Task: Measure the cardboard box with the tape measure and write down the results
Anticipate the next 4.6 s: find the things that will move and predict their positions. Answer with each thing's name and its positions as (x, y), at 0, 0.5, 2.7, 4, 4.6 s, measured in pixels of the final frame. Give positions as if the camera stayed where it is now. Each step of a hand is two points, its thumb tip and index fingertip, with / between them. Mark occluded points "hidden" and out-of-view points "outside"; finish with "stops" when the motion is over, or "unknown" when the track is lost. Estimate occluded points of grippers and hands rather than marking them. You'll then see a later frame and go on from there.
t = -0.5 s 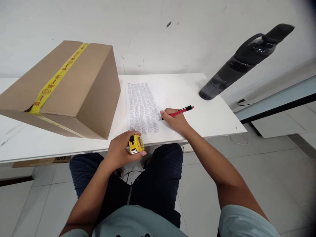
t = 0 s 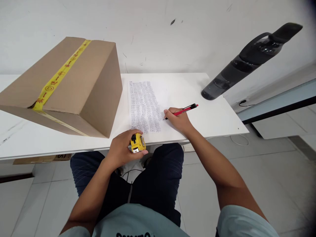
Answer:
cardboard box with yellow tape: (73, 86) (73, 86) (73, 86) (73, 86) (73, 106)
yellow tape measure: (138, 143) (138, 141) (174, 162) outside (152, 126)
red and black pen: (181, 112) (183, 111) (121, 134) stops
left hand: (145, 151)/(142, 134) (145, 149)/(141, 132) outside unknown
right hand: (165, 111)/(168, 120) (166, 108)/(166, 115) (146, 169)/(191, 124) outside/(119, 190) (145, 127)/(154, 120)

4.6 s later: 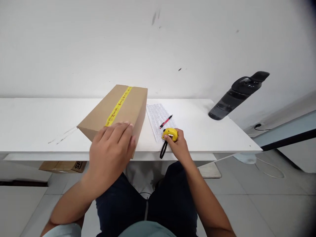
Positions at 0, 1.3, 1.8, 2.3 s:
cardboard box with yellow tape: (118, 115) (134, 122) stops
yellow tape measure: (170, 135) (211, 110) (194, 111) (212, 123)
left hand: (133, 137)/(137, 126) (76, 127)/(70, 122) (99, 133)/(93, 118) (84, 144)/(82, 141)
right hand: (165, 134)/(172, 131) (202, 116)/(216, 99) (188, 117)/(200, 99) (205, 129)/(214, 114)

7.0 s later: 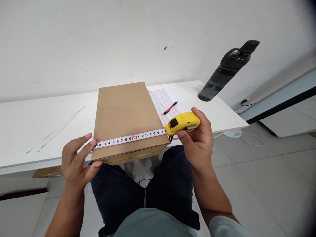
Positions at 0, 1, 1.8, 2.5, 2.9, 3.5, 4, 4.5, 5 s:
yellow tape measure: (183, 123) (148, 151) (171, 156) (158, 138) stops
red and black pen: (170, 108) (170, 108) (170, 108) (185, 116) (186, 115) (187, 115) (187, 114) stops
sheet of paper with handwriting: (165, 105) (165, 105) (166, 107) (161, 110) stops
right hand: (176, 132)/(191, 110) (145, 163)/(148, 136) (179, 104)/(172, 98) (172, 116)/(174, 116) (173, 120)/(175, 121) (174, 120)/(176, 121) (175, 120)/(177, 121) stops

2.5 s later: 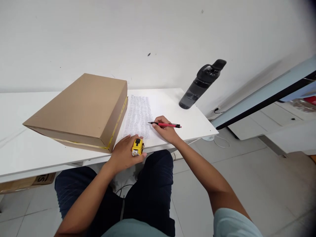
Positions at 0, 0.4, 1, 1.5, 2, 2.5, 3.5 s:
right hand: (153, 124)/(155, 124) (154, 128)/(156, 129) (155, 128)/(157, 130) (156, 128)/(157, 129) (156, 128)/(158, 130) (157, 128)/(159, 129) (160, 121)/(158, 115)

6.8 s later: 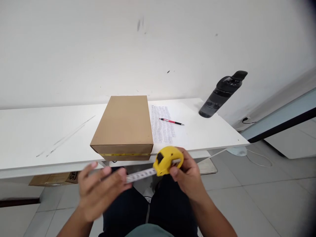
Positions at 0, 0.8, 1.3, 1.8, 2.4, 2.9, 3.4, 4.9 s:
yellow tape measure: (168, 161) (173, 135) (188, 137) (156, 149) (177, 116) (198, 115) (155, 171) (154, 183)
left hand: (119, 174)/(117, 181) (134, 156)/(131, 153) (114, 157)/(110, 147) (101, 165)/(105, 167) (101, 152)/(90, 140) unknown
right hand: (169, 169)/(168, 154) (169, 137)/(174, 134) (181, 143)/(186, 137) (159, 153)/(159, 135) (180, 118)/(181, 106) (201, 118)/(201, 107) (160, 174)/(155, 154) (164, 197)/(158, 164)

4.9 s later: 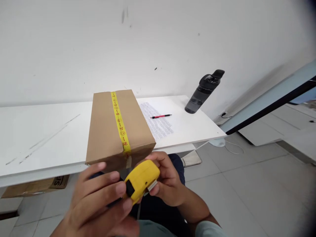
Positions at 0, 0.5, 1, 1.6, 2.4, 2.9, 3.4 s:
yellow tape measure: (141, 180) (187, 138) (189, 122) (162, 119) (155, 170) (167, 170) (165, 142)
sheet of paper with handwriting: (158, 124) (158, 124) (158, 124) (158, 124) (158, 124) (158, 124) (160, 117)
right hand: (151, 193)/(145, 161) (197, 143)/(184, 130) (199, 125)/(193, 112) (167, 123)/(165, 106) (164, 173)/(157, 155) (178, 147)/(171, 142) (173, 121)/(172, 115)

